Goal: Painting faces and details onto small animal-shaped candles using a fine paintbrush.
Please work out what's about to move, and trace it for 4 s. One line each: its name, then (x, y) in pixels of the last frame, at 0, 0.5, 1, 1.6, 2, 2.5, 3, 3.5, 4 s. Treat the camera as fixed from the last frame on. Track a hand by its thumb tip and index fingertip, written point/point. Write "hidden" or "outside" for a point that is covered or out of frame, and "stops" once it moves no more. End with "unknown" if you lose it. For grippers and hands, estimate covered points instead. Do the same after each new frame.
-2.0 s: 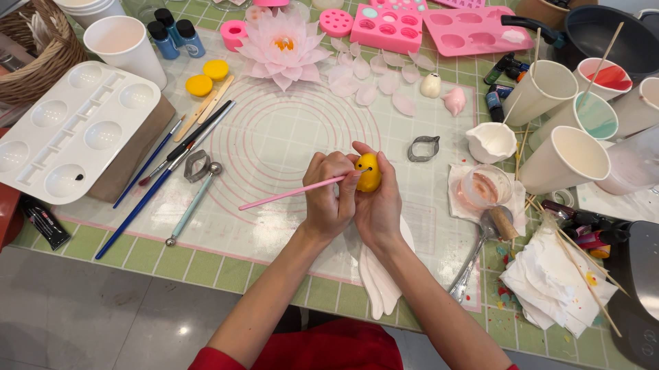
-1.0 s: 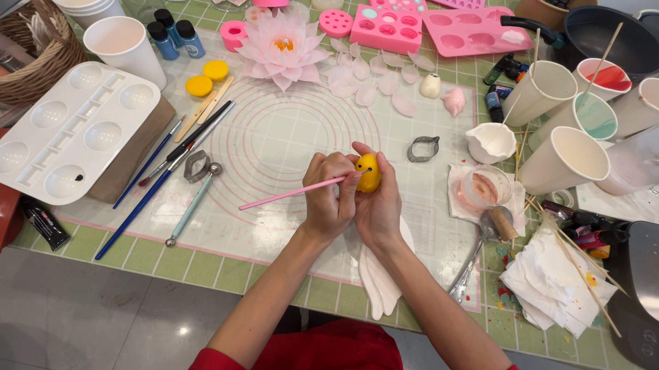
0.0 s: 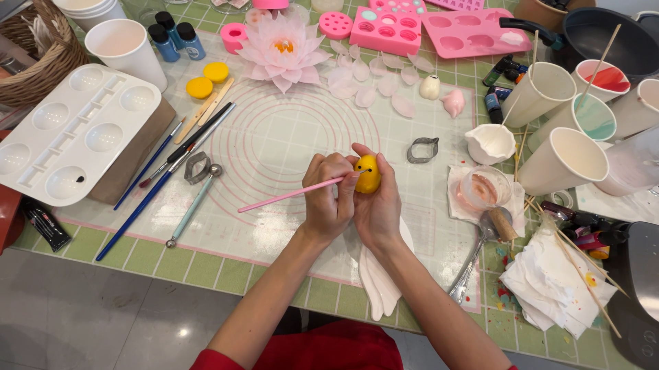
yellow chick-shaped candle: (367, 174) (364, 174) (364, 183) (365, 184) (356, 189) (355, 189) (357, 188) (376, 178) (375, 175)
pink fine paintbrush: (300, 191) (288, 184) (227, 183) (65, 203) outside outside outside (268, 180) (299, 221)
left hand: (357, 170)/(350, 173) (348, 170)/(344, 171) (275, 158)/(279, 162) (134, 147)/(139, 145) (26, 180)/(32, 187) (54, 174)/(52, 184) (29, 175)/(34, 182) (337, 170)/(330, 169) (361, 186)/(351, 184)
right hand: (384, 157)/(357, 147) (383, 157)/(355, 148) (376, 158)/(345, 156) (378, 160)/(351, 157) (366, 165)/(342, 164) (363, 165)/(339, 164) (368, 164)/(342, 163) (396, 158)/(366, 150) (396, 157)/(364, 147)

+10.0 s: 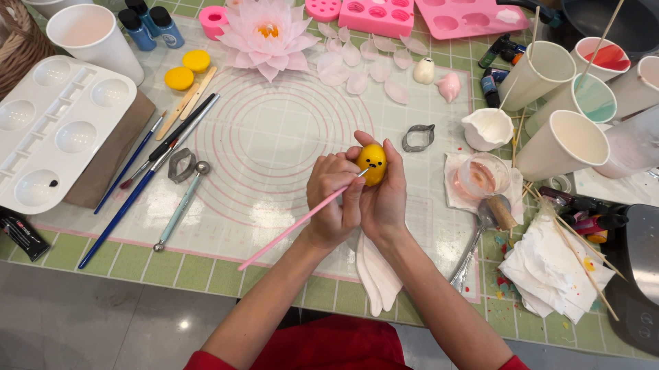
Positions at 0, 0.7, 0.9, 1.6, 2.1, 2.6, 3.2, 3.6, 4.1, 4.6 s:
yellow chick-shaped candle: (372, 164) (370, 164) (371, 165) (371, 164) (371, 164) (371, 164) (371, 165) (370, 167) (383, 166) (388, 172)
pink fine paintbrush: (305, 218) (307, 215) (307, 215) (310, 217) (311, 216) (310, 216) (313, 218) (215, 191) (338, 177) (429, 167)
left hand: (364, 176)/(353, 177) (362, 173)/(352, 175) (363, 173)/(352, 175) (365, 173)/(356, 176) (367, 175)/(357, 177) (365, 175)/(356, 177) (369, 178)/(359, 179) (293, 173)/(296, 174) (353, 193)/(338, 136) (383, 190)/(394, 152)
right hand: (391, 143)/(358, 136) (391, 143)/(358, 135) (390, 143)/(358, 136) (390, 144)/(358, 137) (390, 144)/(358, 137) (391, 144)/(358, 136) (392, 144)/(359, 137) (394, 141)/(357, 138) (409, 142)/(366, 137) (422, 150)/(375, 137)

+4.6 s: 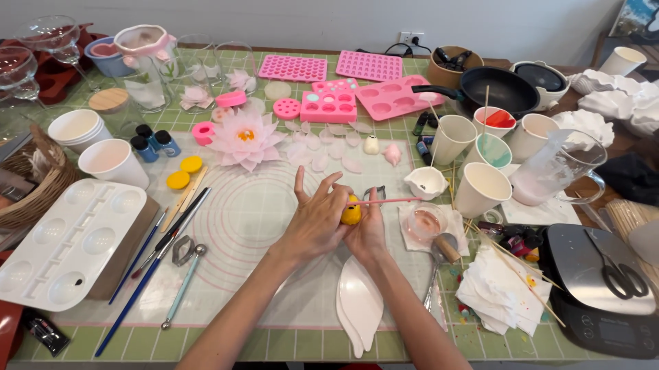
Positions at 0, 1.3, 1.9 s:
yellow chick-shaped candle: (351, 212) (375, 164) (376, 167)
pink fine paintbrush: (379, 201) (392, 129) (391, 127)
left hand: (348, 227)/(348, 194) (375, 178)/(373, 146) (373, 179)/(370, 143)
right hand: (376, 190)/(338, 186) (354, 216)/(331, 212) (353, 215)/(330, 212)

